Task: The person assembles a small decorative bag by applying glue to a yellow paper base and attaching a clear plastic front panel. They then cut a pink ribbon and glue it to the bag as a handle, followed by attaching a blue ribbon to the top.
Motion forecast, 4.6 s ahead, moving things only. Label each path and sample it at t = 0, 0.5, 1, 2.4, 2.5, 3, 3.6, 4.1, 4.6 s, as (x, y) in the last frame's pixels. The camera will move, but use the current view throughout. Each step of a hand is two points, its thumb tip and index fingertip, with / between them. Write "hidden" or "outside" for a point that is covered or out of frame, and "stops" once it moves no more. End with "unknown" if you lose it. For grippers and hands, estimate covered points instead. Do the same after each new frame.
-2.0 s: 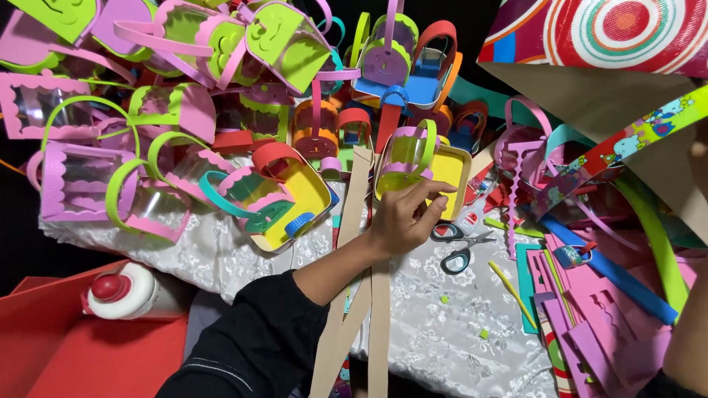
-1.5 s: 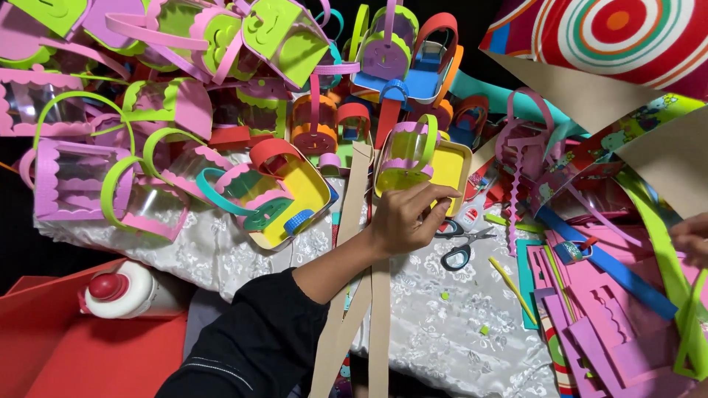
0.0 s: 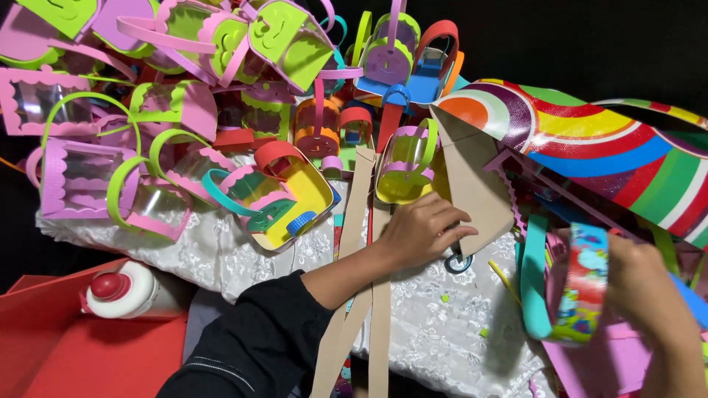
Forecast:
black-handled scissors: (458, 261) (458, 261) (453, 238) (588, 282) (588, 284) (579, 324) (571, 316) stops
pink foam sheet with cut-outs: (593, 308) (593, 308) (593, 308) (574, 317) (581, 314) (570, 297) stops
long teal strip with cartoon-print side: (570, 315) (503, 315) stops
left hand: (475, 233)/(468, 221) (440, 218)/(461, 201) (440, 212)/(460, 200) (548, 284)/(530, 291) (550, 290)/(538, 290) (541, 283)/(531, 283) (539, 283)/(532, 283) (542, 274)/(534, 286) (543, 277)/(530, 291)
right hand: (601, 279)/(599, 269) (463, 289)/(457, 286) (448, 242)/(479, 263) (581, 302)/(570, 285) (591, 300)/(582, 277) (565, 328)/(576, 360) (559, 318)/(560, 349) (561, 318)/(553, 346) (562, 322)/(553, 347)

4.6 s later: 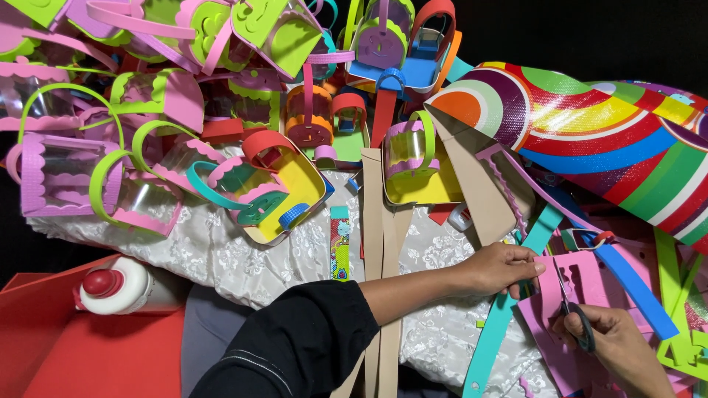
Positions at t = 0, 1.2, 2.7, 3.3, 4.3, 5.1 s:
black-handled scissors: (572, 312) (638, 302) (536, 291) (534, 291) (560, 211) (495, 231)
short pink foam strip: hidden (530, 233) (510, 241) (509, 240) (496, 231) (470, 159)
pink foam sheet with cut-outs: (573, 290) (588, 280) stops
left hand: (544, 267)/(531, 281) (515, 224)/(512, 231) (494, 232)/(501, 231) (493, 230)/(498, 230) (489, 223)/(505, 226) (472, 173)/(469, 166)
right hand: (564, 312)/(555, 337) (602, 303)/(607, 302) (537, 282)/(507, 308) (526, 286)/(515, 313) (518, 213)/(527, 205) (487, 242)/(471, 244)

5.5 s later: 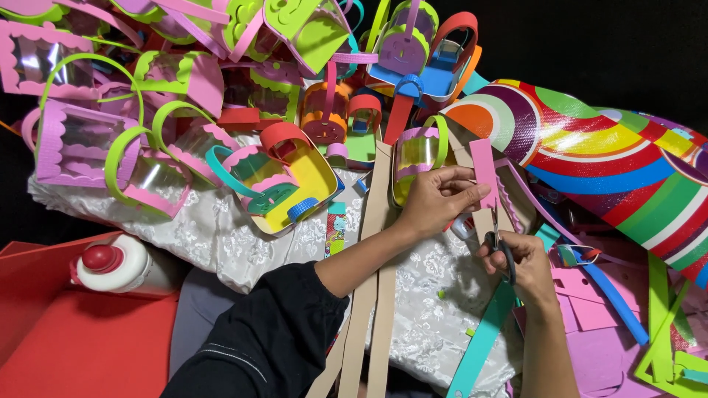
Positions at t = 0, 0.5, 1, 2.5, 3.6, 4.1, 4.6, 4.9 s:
short pink foam strip: (483, 172) (486, 173) (484, 172) (488, 176) (492, 189) (490, 199) (488, 197) (492, 206)
left hand: (487, 187)/(483, 178) (488, 190)/(484, 174) (485, 189)/(481, 175) (484, 188)/(482, 182) (488, 196)/(487, 198) (487, 189)/(481, 196) (486, 190)/(481, 196) (493, 200)/(484, 206)
right hand: (486, 252)/(477, 254) (487, 248)/(482, 253) (483, 248)/(482, 253) (487, 245)/(498, 261) (479, 245)/(491, 260) stops

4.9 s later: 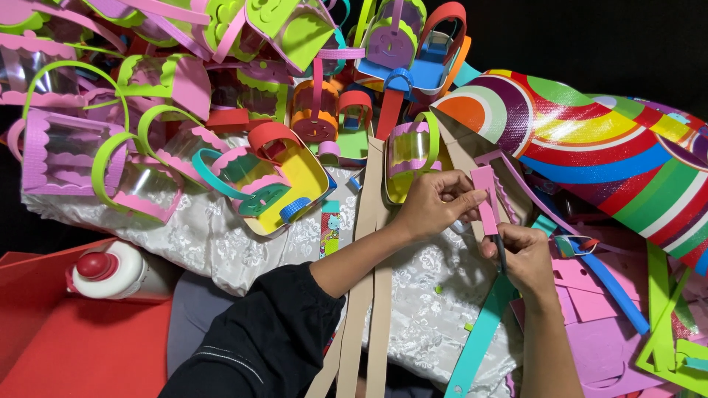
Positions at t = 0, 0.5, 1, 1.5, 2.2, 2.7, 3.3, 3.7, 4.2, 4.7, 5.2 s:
black-handled scissors: (498, 240) (498, 241) (500, 245) (500, 247) (500, 247) (501, 248) (512, 233) (475, 258) (435, 268) (444, 264) (444, 264)
short pink foam strip: (486, 200) (483, 200) (485, 206) (487, 210) (485, 213) (489, 222) (481, 232) (411, 137) (457, 176) (461, 192) (461, 178)
left hand: (486, 193)/(478, 200) (475, 183)/(470, 189) (481, 188)/(476, 197) (484, 192)/(479, 200) (476, 179)/(477, 198) (484, 186)/(482, 206) (485, 199)/(476, 213) (390, 120)/(393, 128) (459, 183)/(454, 175) (462, 184)/(474, 169) (458, 170)/(455, 147)
right hand: (477, 242)/(490, 254) (479, 243)/(495, 257) (479, 245)/(496, 257) (477, 241)/(490, 254) (470, 246)/(489, 255) (476, 254)/(488, 257) (490, 245)/(504, 254) (488, 279)/(481, 252) (448, 268)/(442, 262) (446, 229)/(473, 208) (529, 232)/(521, 218)

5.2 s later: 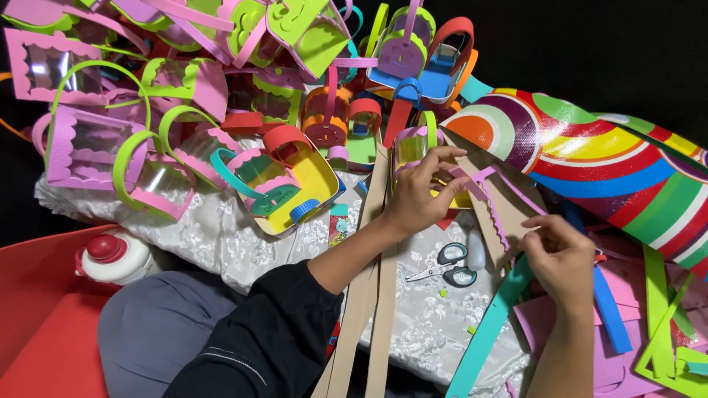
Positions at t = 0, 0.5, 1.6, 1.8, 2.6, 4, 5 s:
small white glue bottle: (476, 248) (473, 246) (584, 219) (580, 222) (584, 225) (486, 216) (532, 221)
short pink foam strip: (468, 184) (460, 181) (490, 204) (490, 210) (482, 185) hidden (432, 211)
left hand: (465, 176)/(462, 154) (462, 175)/(464, 160) (483, 206)/(486, 200) (485, 210)/(485, 201) (473, 191)/(474, 188) (399, 214)/(405, 214) (433, 211)/(452, 202)
right hand: (532, 238)/(524, 225) (457, 255)/(485, 251) (623, 227)/(580, 227) (623, 227)/(575, 243) (627, 228)/(577, 247) (495, 207)/(485, 218) (557, 215)/(532, 229)

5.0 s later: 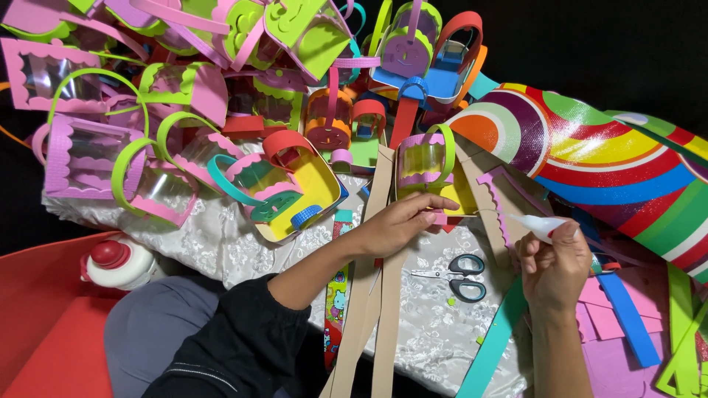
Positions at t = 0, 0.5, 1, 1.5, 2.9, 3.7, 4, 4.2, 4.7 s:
small white glue bottle: (544, 227) (548, 233) (545, 238) (544, 238) (546, 240) stops
left hand: (438, 217)/(458, 207) (447, 226)/(454, 202) stops
right hand: (571, 220)/(544, 235) (579, 232)/(548, 238) (569, 239)/(545, 239) (565, 241)/(543, 240) (567, 244)/(549, 242) (573, 244)/(552, 244) (570, 245)/(551, 245) stops

